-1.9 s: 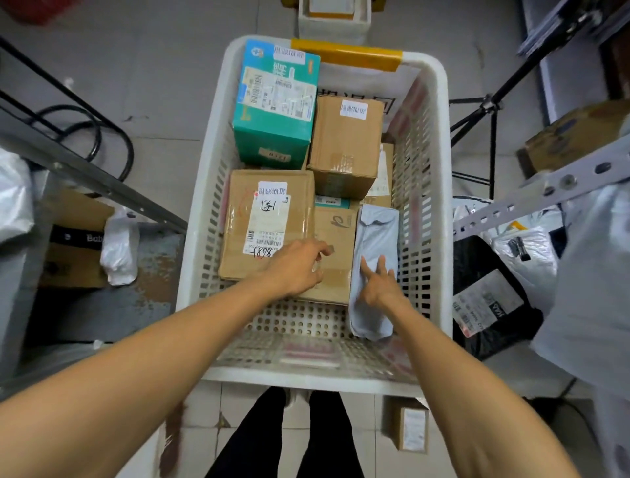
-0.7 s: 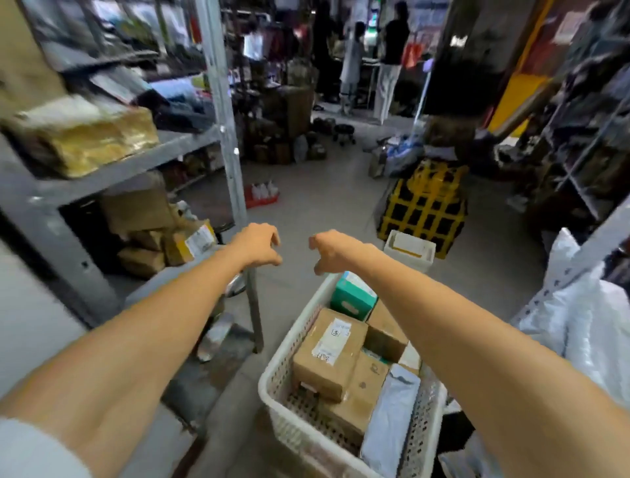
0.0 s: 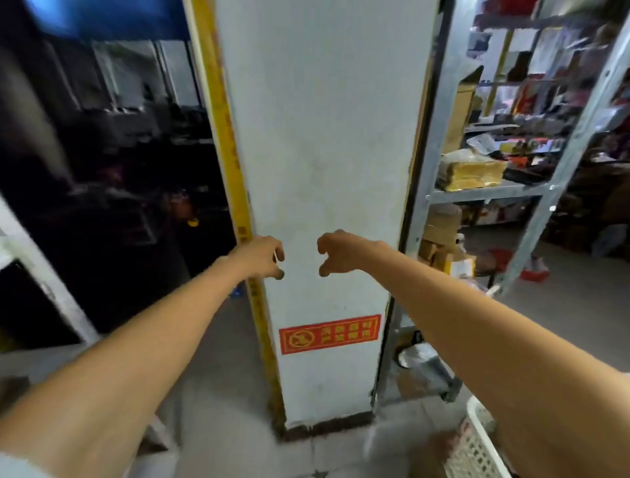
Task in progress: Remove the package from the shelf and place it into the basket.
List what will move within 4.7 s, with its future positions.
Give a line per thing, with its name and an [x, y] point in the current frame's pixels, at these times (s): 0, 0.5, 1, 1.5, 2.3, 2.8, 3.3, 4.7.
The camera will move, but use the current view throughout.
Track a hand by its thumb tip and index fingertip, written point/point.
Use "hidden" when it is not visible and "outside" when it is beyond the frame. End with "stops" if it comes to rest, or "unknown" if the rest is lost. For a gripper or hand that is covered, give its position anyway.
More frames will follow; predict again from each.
white padded mailer: hidden outside outside outside outside outside outside [220, 264]
left hand: [284, 277]/[283, 260] outside outside outside outside outside outside [208, 295]/[183, 269]
right hand: [319, 270]/[321, 249] [28, 328]/[25, 301] outside outside outside outside outside [253, 280]/[252, 237]

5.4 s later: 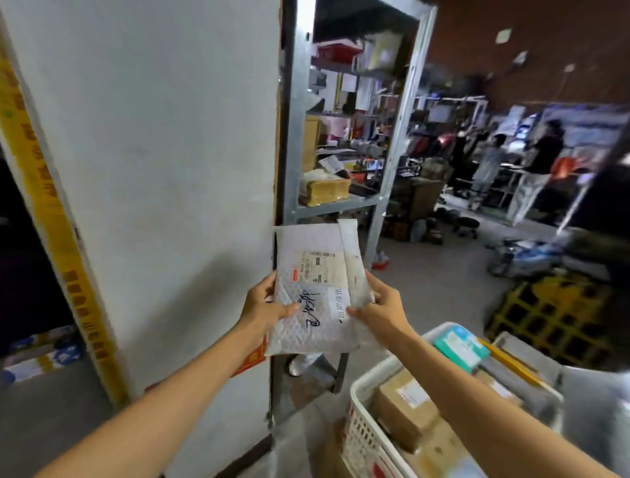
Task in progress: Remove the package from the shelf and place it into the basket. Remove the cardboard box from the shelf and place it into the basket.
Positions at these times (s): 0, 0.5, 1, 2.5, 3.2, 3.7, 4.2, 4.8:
white padded mailer: [318, 287] [463, 301] [496, 332] [464, 457] [451, 461] [451, 461] [451, 461] hidden
left hand: [303, 309]/[288, 275] [439, 316]/[436, 283] [473, 335]/[473, 309] [441, 450]/[448, 427] [442, 437]/[458, 422] [438, 362]/[433, 346] [312, 298]/[304, 282] outside
right hand: [350, 313]/[353, 271] [488, 328]/[507, 294] [514, 357]/[534, 336] outside [458, 456]/[474, 446] [451, 366]/[456, 348] [346, 291]/[338, 274] outside

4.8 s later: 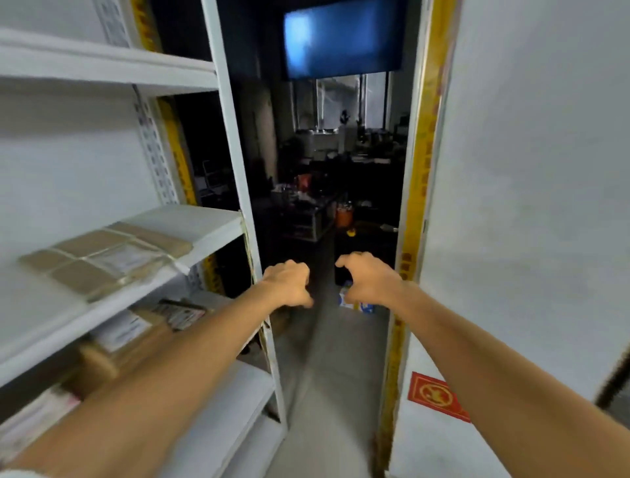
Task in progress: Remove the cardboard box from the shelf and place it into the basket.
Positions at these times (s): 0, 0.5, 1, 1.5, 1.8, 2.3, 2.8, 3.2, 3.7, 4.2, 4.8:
flat brown parcel tied with string: [106, 258] [106, 258] [106, 258] [106, 258] [118, 260] [133, 276] [136, 280] [147, 283] [207, 288] [424, 332] outside
left hand: [314, 301]/[307, 279] [181, 299]/[166, 281] [130, 285]/[107, 267] [99, 275]/[83, 266] [105, 275]/[107, 287] [117, 308]/[77, 292] [135, 328]/[72, 289] [133, 335]/[77, 292] [160, 359]/[134, 299] [357, 396]/[347, 303] outside
right hand: [346, 302]/[337, 261] [224, 290]/[215, 266] [195, 254]/[176, 228] [166, 243]/[165, 235] [171, 242]/[185, 248] [187, 266]/[185, 239] [190, 277]/[182, 240] [202, 289]/[185, 246] [245, 324]/[247, 259] [510, 435]/[525, 334] unknown

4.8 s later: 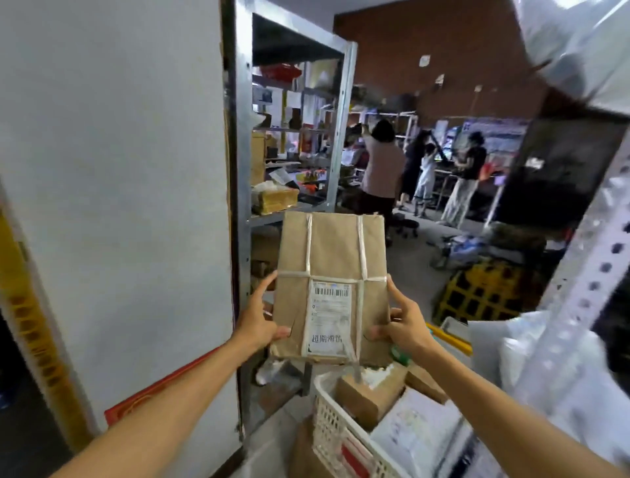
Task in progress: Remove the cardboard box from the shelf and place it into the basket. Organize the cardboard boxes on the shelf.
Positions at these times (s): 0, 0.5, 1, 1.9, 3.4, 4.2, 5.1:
flat brown parcel tied with string: [331, 288] [382, 295] [408, 294] [418, 397] [419, 409] [404, 393] hidden
left hand: [293, 334]/[278, 271] [344, 325]/[343, 279] [372, 316]/[377, 283] [383, 408]/[392, 385] [389, 414]/[408, 409] [340, 343]/[337, 337] outside
right hand: [373, 334]/[385, 276] [406, 342]/[438, 302] [428, 337]/[453, 308] [443, 423]/[461, 413] [417, 440]/[425, 426] [368, 348]/[371, 342] outside

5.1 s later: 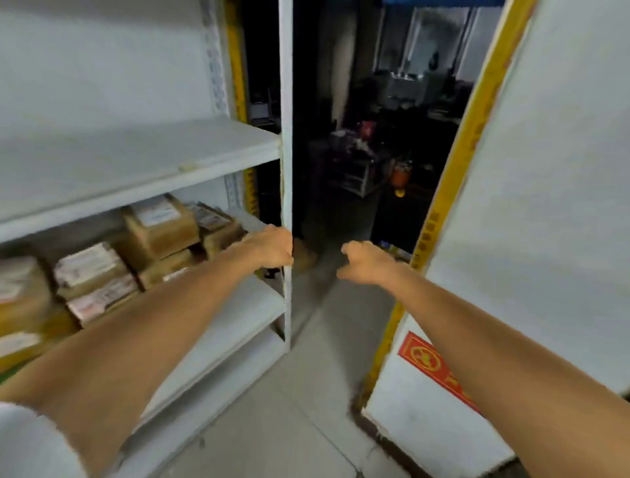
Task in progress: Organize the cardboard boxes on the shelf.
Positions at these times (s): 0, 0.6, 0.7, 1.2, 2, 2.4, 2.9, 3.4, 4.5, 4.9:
left hand: [292, 259]/[285, 254] outside outside outside outside outside outside outside outside unknown
right hand: [336, 273]/[344, 262] outside outside outside outside outside outside outside outside outside

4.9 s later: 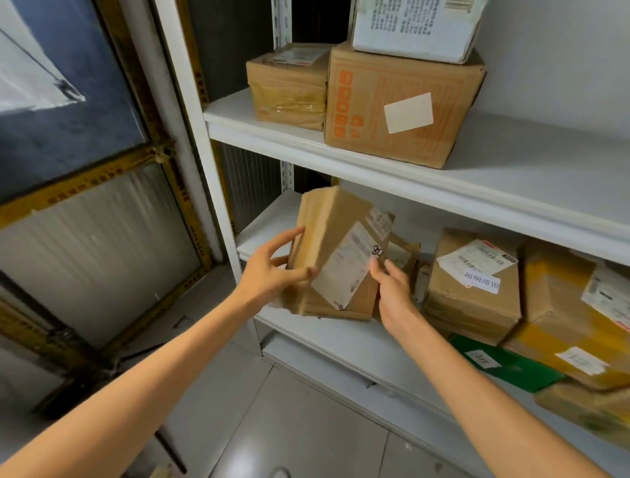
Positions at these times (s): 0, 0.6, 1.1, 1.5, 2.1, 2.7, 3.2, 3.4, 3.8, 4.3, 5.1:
cardboard box marked 08: [340, 254] [322, 225] [298, 244] [292, 223] stops
worn, crumpled taped cardboard box: [402, 258] [402, 258] [402, 258] [402, 258] [402, 258] [402, 258] [402, 258] [402, 258] [379, 256] [362, 262] [361, 265]
left hand: [320, 268]/[307, 224] [265, 209]/[292, 227] [287, 253]/[278, 234] [275, 229]/[274, 208] [275, 233]/[276, 216] [315, 238]/[318, 229] [358, 261]/[363, 246] [361, 271]/[364, 259] [371, 277]/[367, 251] [332, 287]/[332, 269] [352, 280]/[341, 273]
right hand: [367, 259]/[370, 255] [358, 190]/[358, 218] [309, 270]/[328, 255] [296, 246]/[311, 232] [293, 247]/[302, 236] [330, 236]/[347, 237] [375, 258]/[386, 259] [368, 276]/[380, 269] [370, 292]/[397, 282] [370, 289]/[392, 284] [358, 289]/[377, 282]

